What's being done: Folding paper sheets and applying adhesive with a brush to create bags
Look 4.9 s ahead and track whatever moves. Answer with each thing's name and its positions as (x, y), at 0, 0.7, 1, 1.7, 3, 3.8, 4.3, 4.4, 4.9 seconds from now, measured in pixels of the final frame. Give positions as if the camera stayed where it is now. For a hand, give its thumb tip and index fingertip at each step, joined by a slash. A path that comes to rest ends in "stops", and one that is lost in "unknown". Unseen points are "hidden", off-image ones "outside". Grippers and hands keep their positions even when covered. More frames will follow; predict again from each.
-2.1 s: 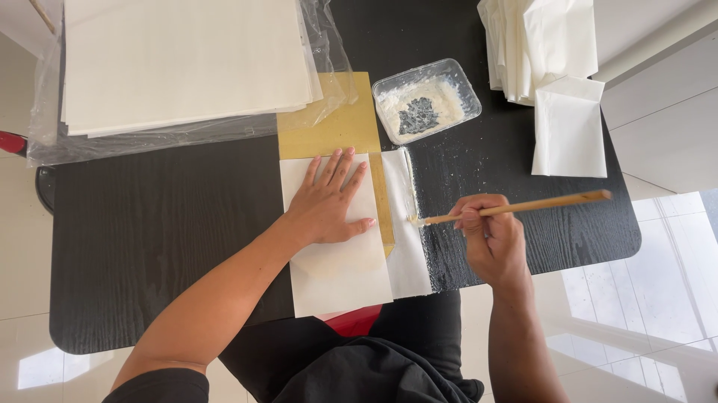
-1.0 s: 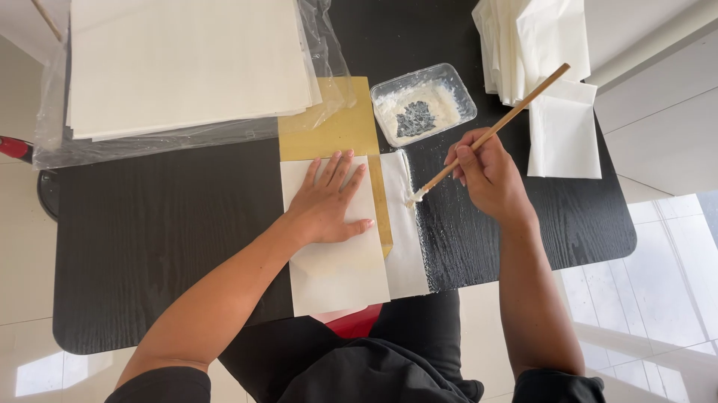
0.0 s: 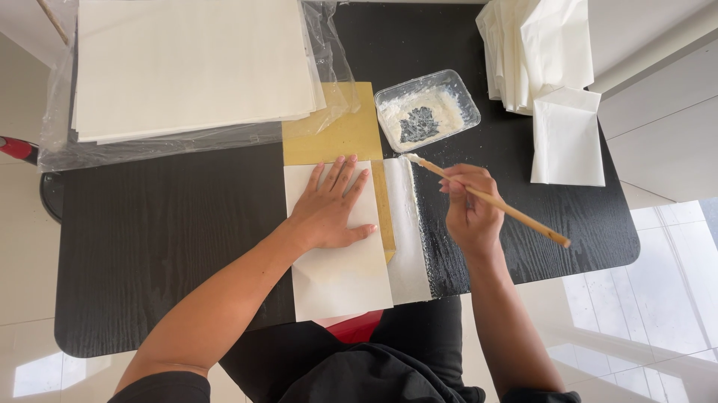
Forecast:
wooden glue brush: (488, 199) (518, 218) (499, 239) (546, 291) (529, 92) (565, 83) (561, 77) (560, 68) (553, 74)
right hand: (457, 181)/(453, 181) (472, 221)/(467, 225) (464, 228)/(462, 229) (485, 265)/(498, 268) (495, 89)/(494, 85) (537, 73)/(531, 87) (557, 61)/(550, 74) (535, 60)/(532, 73) (518, 66)/(518, 84)

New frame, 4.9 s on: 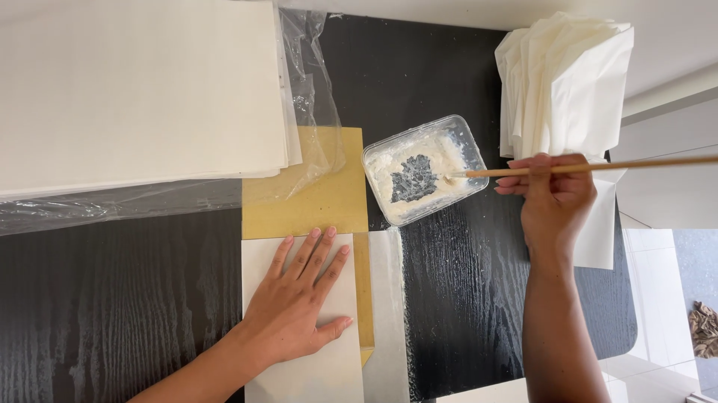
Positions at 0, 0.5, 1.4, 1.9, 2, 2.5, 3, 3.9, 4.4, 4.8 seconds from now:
wooden glue brush: (583, 168) (588, 186) (578, 150) (545, 156) (548, 156) (540, 135) (529, 168) (495, 139) (475, 114) (492, 167)
clear plastic tub of white paste: (425, 170) (425, 170) (425, 170) (425, 170) (425, 170) (425, 170) (425, 170) (425, 170) (415, 167) (422, 155)
right hand: (541, 148)/(536, 167) (575, 170)/(565, 171) (545, 141)/(536, 150) (539, 147)/(532, 155) (545, 147)/(537, 154) (485, 151)/(479, 155) (465, 166)/(453, 160) (446, 152)/(441, 140) (437, 135)/(430, 140) (452, 166)/(437, 162)

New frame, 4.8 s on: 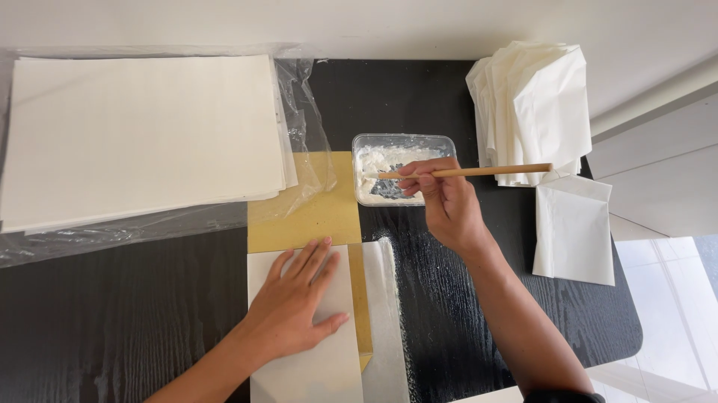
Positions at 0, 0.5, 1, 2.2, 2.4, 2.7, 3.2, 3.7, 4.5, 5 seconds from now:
wooden glue brush: (459, 172) (465, 175) (456, 145) (514, 144) (534, 173) (615, 272) outside outside outside outside
left hand: (346, 315)/(336, 257) (387, 227)/(340, 128) (370, 221)/(350, 130) (368, 216)/(355, 133) (380, 225)/(351, 132) (380, 227)/(341, 128) (342, 342)/(322, 270) (340, 389)/(327, 277) (338, 385)/(330, 275) (338, 386)/(321, 270)
right hand: (424, 175)/(412, 172) (435, 173)/(428, 175) (427, 160)/(422, 168) (502, 143)/(489, 149) (536, 167)/(521, 170) (611, 267)/(597, 270) outside outside outside outside

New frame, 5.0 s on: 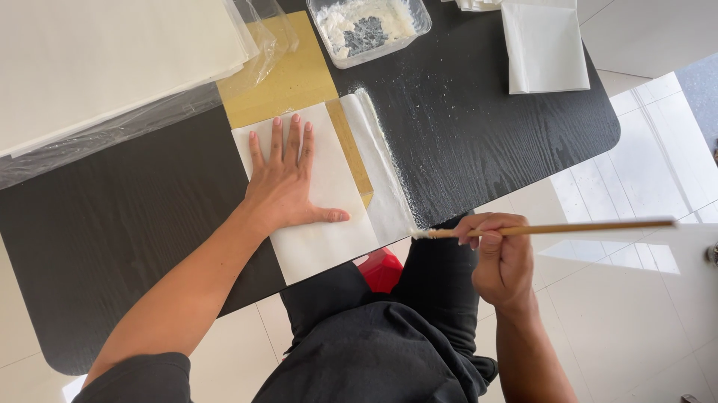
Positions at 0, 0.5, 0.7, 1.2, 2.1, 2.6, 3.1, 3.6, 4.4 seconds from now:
wooden glue brush: (544, 228) (519, 228) (532, 228) (506, 260) (503, 219) (562, 222) (489, 210) (548, 205) (518, 193)
right hand: (494, 232)/(480, 231) (475, 225)/(467, 226) (492, 234)/(480, 237) (454, 239)/(460, 229) (456, 208)/(453, 207) (495, 219)/(482, 223) (442, 197)/(441, 198) (480, 201)/(468, 206) (469, 203)/(459, 219)

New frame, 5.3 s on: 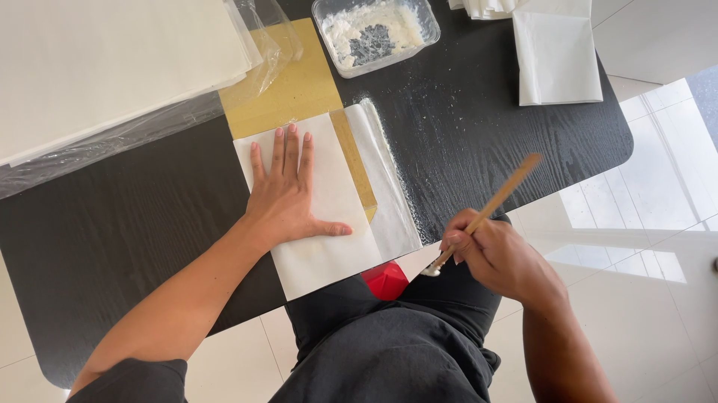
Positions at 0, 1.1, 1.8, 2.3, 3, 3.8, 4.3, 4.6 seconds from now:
wooden glue brush: (482, 216) (456, 98) (458, 144) (498, 214) (517, 235) (493, 217) (499, 224) (533, 234)
right hand: (449, 228)/(448, 239) (417, 104)/(409, 118) (425, 130)/(415, 132) (447, 215)/(443, 218) (465, 228)/(455, 236) (451, 206)/(441, 207) (461, 238)/(449, 252) (478, 225)/(462, 221)

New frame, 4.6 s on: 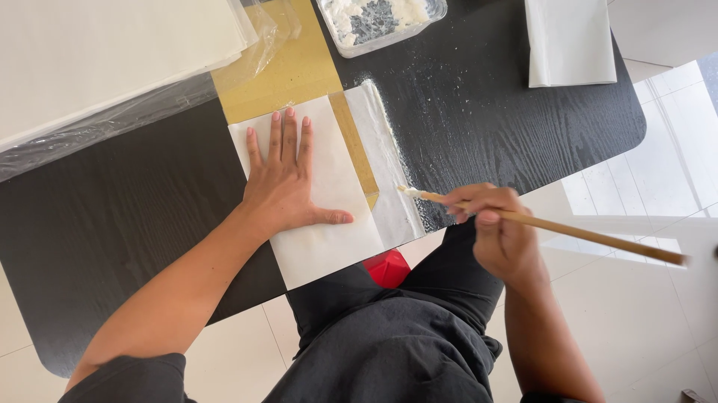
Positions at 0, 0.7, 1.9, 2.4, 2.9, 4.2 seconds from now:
wooden glue brush: (543, 224) (521, 218) (447, 64) (487, 156) (499, 195) (475, 176)
right hand: (485, 214)/(468, 210) (474, 211)/(457, 215) (405, 67)/(396, 79) (441, 154)/(432, 162) (465, 206)/(455, 227) (445, 162)/(425, 157)

